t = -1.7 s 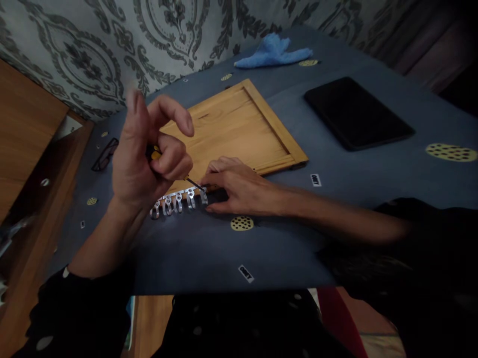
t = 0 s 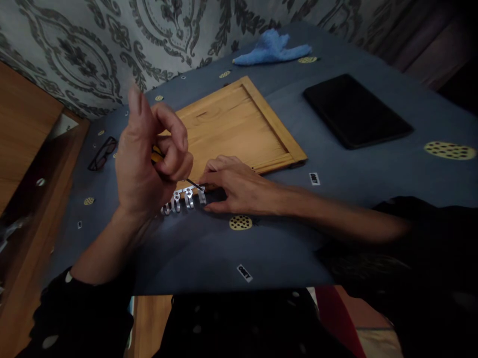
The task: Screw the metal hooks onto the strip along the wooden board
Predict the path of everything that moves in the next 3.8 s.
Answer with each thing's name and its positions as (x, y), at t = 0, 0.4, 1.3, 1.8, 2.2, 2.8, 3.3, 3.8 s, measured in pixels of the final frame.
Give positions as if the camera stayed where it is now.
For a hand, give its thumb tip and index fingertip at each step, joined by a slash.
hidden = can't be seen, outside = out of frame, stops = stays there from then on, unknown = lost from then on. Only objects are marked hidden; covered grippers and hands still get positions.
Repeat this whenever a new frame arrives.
yellow-handled screwdriver: (170, 166) (169, 166) (146, 158) (146, 154) (145, 150) (144, 144) (155, 146) hidden
left hand: (146, 46)/(184, 152) (129, 63)/(175, 156) (88, 61)/(145, 148) unknown

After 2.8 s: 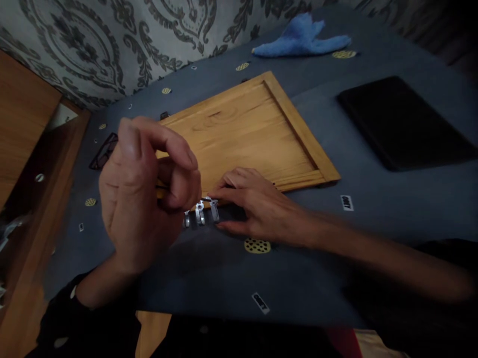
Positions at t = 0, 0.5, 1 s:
yellow-handled screwdriver: (163, 192) (177, 192) hidden

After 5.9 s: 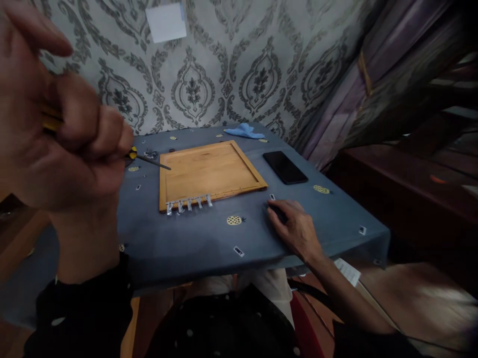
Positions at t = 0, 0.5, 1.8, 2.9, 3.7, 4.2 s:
yellow-handled screwdriver: hidden hidden (234, 156) (215, 163) stops
silver metal hook: hidden hidden hidden hidden (165, 159) (199, 177)
right hand: (269, 209)/(265, 205) (265, 211)/(260, 207) (227, 164)/(226, 165) (222, 171)/(219, 173) (219, 172)/(214, 171) (207, 181)/(204, 183)

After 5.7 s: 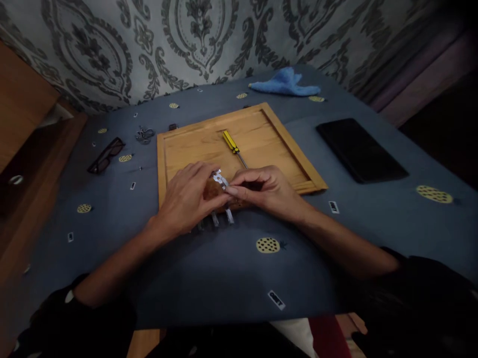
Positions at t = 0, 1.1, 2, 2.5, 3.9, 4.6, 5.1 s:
silver metal hook: (223, 183) (239, 210) (241, 211) stops
left hand: (229, 193)/(220, 172) (242, 224)/(240, 201) (246, 227)/(235, 202) (245, 224)/(235, 204) (249, 223)/(237, 204) (249, 224)/(238, 207) (248, 220)/(234, 200)
right hand: (224, 192)/(226, 198) (256, 218)/(243, 210) (256, 218)/(239, 210) (257, 218)/(240, 209) (258, 218)/(244, 213) (256, 220)/(241, 215) (259, 220)/(240, 216)

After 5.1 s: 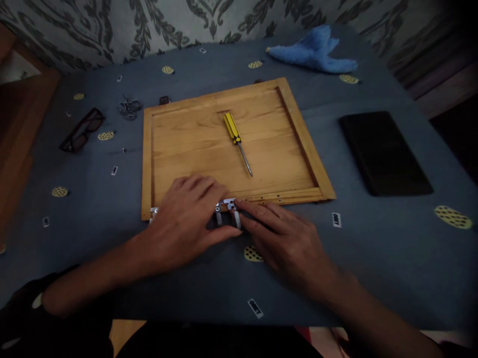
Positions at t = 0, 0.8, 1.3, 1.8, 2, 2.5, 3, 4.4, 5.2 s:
small screw: (124, 150) hidden hidden hidden hidden hidden (150, 153) (231, 198) (232, 202)
left hand: (239, 225)/(226, 199) (112, 135)/(115, 127) (126, 148)/(122, 142) (129, 153)/(126, 146) (128, 153)/(124, 147) (119, 151)/(122, 154) (146, 152)/(147, 155) (231, 196)/(223, 200) (231, 226)/(234, 191)
right hand: (250, 225)/(230, 217) (242, 227)/(232, 218) (243, 227)/(231, 216) (243, 227)/(231, 218) (243, 226)/(231, 218) (241, 226)/(230, 218) stops

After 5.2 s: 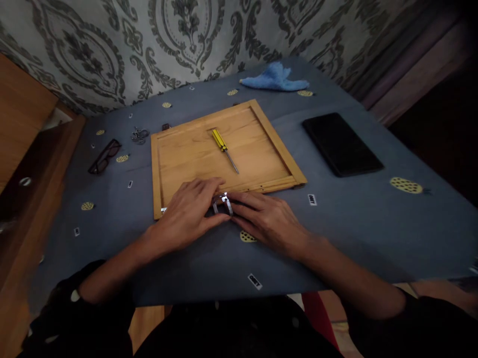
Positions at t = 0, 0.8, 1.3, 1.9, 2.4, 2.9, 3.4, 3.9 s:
yellow-handled screwdriver: (224, 148) (224, 148) (224, 148) (224, 148) (224, 148) (224, 148) (216, 144) (215, 165)
left hand: (227, 215)/(225, 186) (230, 214)/(223, 179) (229, 214)/(223, 178) (226, 215)/(219, 201) (228, 217)/(223, 200) (210, 142)/(209, 141) (226, 131)/(216, 116) (215, 155)/(213, 129)

